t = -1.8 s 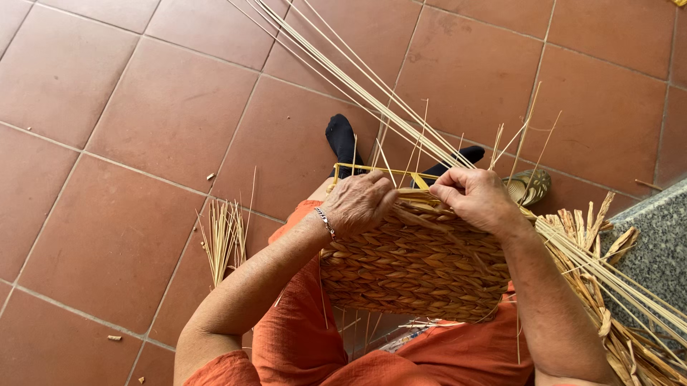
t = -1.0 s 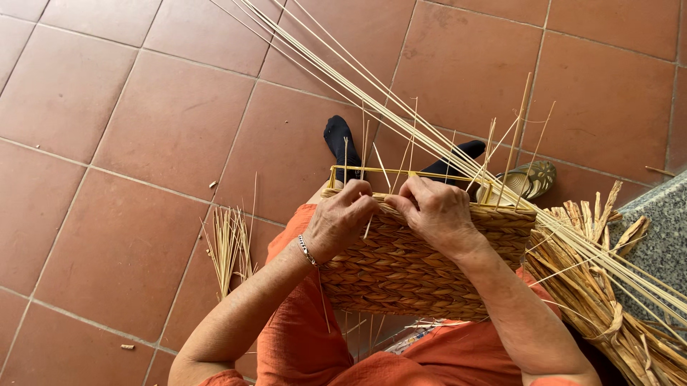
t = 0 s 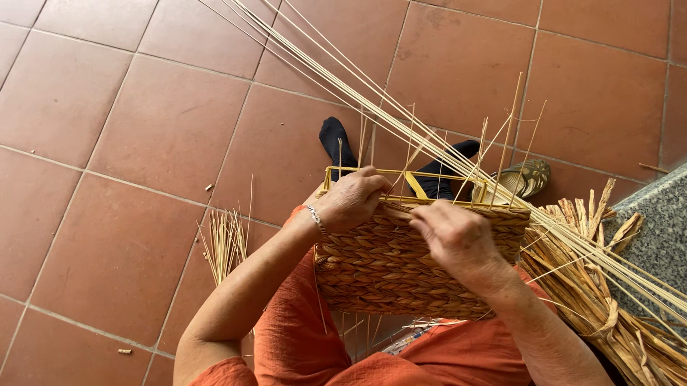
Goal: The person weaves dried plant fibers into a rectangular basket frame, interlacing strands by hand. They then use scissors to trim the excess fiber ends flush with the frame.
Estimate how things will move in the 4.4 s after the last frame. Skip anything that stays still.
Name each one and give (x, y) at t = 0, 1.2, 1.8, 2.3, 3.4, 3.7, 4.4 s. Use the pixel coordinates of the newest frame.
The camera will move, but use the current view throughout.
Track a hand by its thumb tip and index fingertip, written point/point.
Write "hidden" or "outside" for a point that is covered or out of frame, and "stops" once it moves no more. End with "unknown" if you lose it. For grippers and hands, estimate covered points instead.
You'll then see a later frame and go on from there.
short dried fiber strand: (398, 210) (392, 216) (410, 217) (421, 200) (413, 224) (405, 205) (402, 208)
left hand: (381, 191)/(389, 187) (384, 195)/(377, 190) (388, 192)/(399, 189) (398, 203)/(404, 184) (393, 211)/(398, 208) (380, 222)/(399, 212) (396, 185)/(399, 191)
right hand: (413, 224)/(416, 213) (392, 207)/(411, 207) (421, 234)/(430, 219) (434, 199)/(443, 196) (447, 218)/(453, 203) (409, 211)/(413, 200) (409, 229)/(405, 213)

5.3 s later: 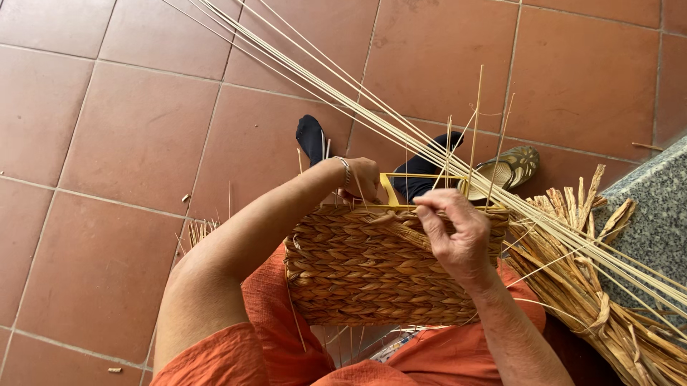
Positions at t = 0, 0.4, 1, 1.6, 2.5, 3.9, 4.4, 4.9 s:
woven basket with yellow wire frame: (392, 257) (385, 259) (386, 256) (387, 253) (383, 248) (387, 229) (377, 229) (377, 233)
short dried fiber strand: (397, 210) (404, 229) (404, 229) (404, 229) (429, 201) (410, 186) (408, 193) (408, 185)
left hand: (370, 201)/(360, 203) (380, 210)/(372, 206) (380, 208)/(381, 209) (419, 200)/(418, 198) (416, 188)/(419, 189) (384, 179)/(385, 178) (380, 192)/(398, 174) (403, 200)/(392, 188)
right hand: (418, 206)/(417, 200) (406, 201)/(403, 186) (396, 213)/(391, 211) (439, 199)/(436, 193) (437, 218)/(441, 214) (427, 197)/(432, 198) (411, 208)/(411, 205) (417, 186)/(427, 189)

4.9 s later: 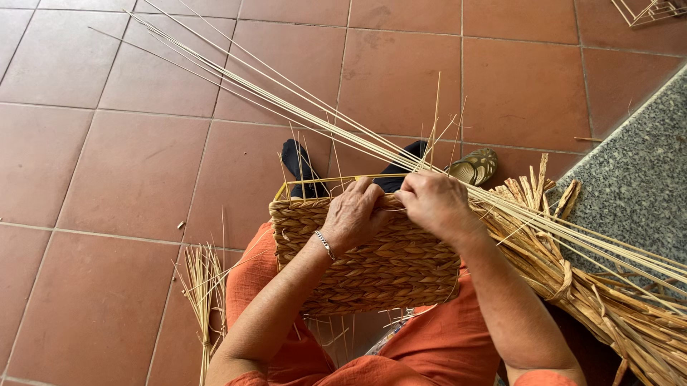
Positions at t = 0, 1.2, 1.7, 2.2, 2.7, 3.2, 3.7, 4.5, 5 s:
woven basket with yellow wire frame: (367, 246) (368, 240) (368, 247) (365, 248) (368, 249) (365, 249) (367, 247) (372, 225) (371, 224)
short dried fiber strand: (391, 197) (398, 215) (403, 195) (408, 202) (396, 205) (402, 200) (407, 195) (405, 198) (398, 193)
left hand: (388, 212)/(376, 202) (379, 185)/(371, 151) (386, 192)/(396, 188) (401, 205)/(391, 201) (387, 212)/(394, 204) (394, 190)/(382, 171) (402, 189)/(402, 189) (409, 188)/(404, 183) (400, 181)/(394, 181)
right hand: (399, 197)/(408, 199) (398, 207)/(410, 195) (409, 194)/(415, 188) (420, 199)/(424, 197) (407, 193)/(425, 197) (414, 204)/(424, 200) (415, 203)/(418, 198) (414, 210)/(415, 195) (466, 206)/(463, 207)

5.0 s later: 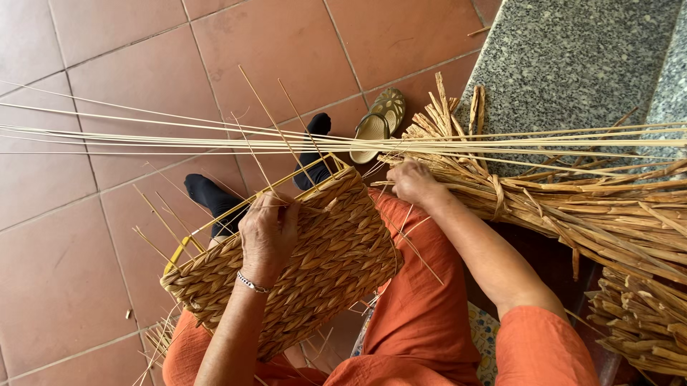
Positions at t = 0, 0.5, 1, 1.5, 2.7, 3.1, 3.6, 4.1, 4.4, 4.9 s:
woven basket with yellow wire frame: (284, 261) (292, 256) (283, 281) (281, 283) (281, 289) stops
short dried fiber strand: (308, 208) (311, 196) (292, 248) (290, 268) hidden hidden hidden hidden hidden hidden
long dried fiber strand: hidden (478, 79) (309, 201) (301, 216) (320, 206) (318, 202) (316, 197) (331, 204) (348, 216) (344, 194)
left hand: (297, 201)/(289, 206) (298, 201)/(299, 188) (301, 231)/(299, 221) (298, 238)/(296, 232) (309, 216)/(309, 203) (324, 224)/(319, 213) (311, 210)/(305, 208) (316, 198)/(306, 196) (316, 205)/(298, 190) (335, 214)/(339, 196)
right hand: (396, 175)/(393, 177) (483, 90)/(482, 92) (316, 201)/(317, 196) (301, 211)/(308, 208) (329, 223)/(329, 211) (330, 199)/(338, 203) (325, 198)/(333, 190) (335, 211)/(356, 208) (361, 226)/(364, 215) (360, 182)/(356, 179)

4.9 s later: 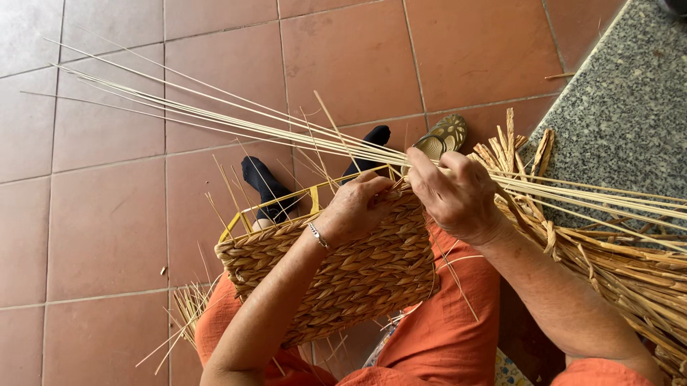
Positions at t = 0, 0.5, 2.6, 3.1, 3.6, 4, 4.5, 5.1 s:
long dried fiber strand: (401, 186) (403, 183) (496, 195) (507, 156) (523, 227) (457, 230) (425, 253) (418, 259)
left hand: (388, 204)/(394, 188) (398, 209)/(382, 200) (384, 198)/(375, 205) (384, 197)/(378, 196) (385, 210)/(385, 208) (383, 215)/(384, 208) (379, 218)/(383, 208) (382, 204)/(381, 189)
right hand: (422, 175)/(419, 171) (410, 171)/(422, 167) (596, 186)/(578, 205) (633, 147)/(624, 143) (648, 160)/(637, 167) (419, 195)/(408, 189) (399, 218)/(390, 205) (397, 221)/(395, 214)

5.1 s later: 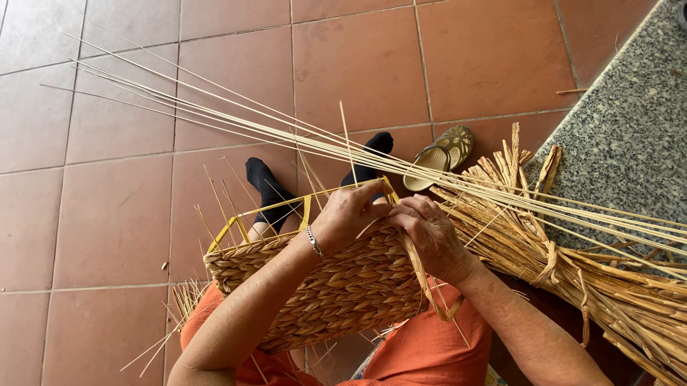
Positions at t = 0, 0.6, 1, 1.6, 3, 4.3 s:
woven basket with yellow wire frame: (318, 273) (319, 269) (319, 271) (319, 269) (328, 262) (321, 284)
long dried fiber strand: (418, 266) (421, 270) (431, 277) (435, 220) (482, 192) (476, 205)
left hand: (384, 208)/(384, 192) (390, 210)/(390, 206) (383, 209)/(379, 207) (379, 208)/(393, 198) (392, 221)/(387, 206) (356, 220)/(354, 191)
right hand: (399, 226)/(397, 219) (404, 203)/(391, 205) (404, 204)/(392, 206) (407, 199)/(407, 204) (407, 195)/(416, 202) (509, 208)/(524, 204)

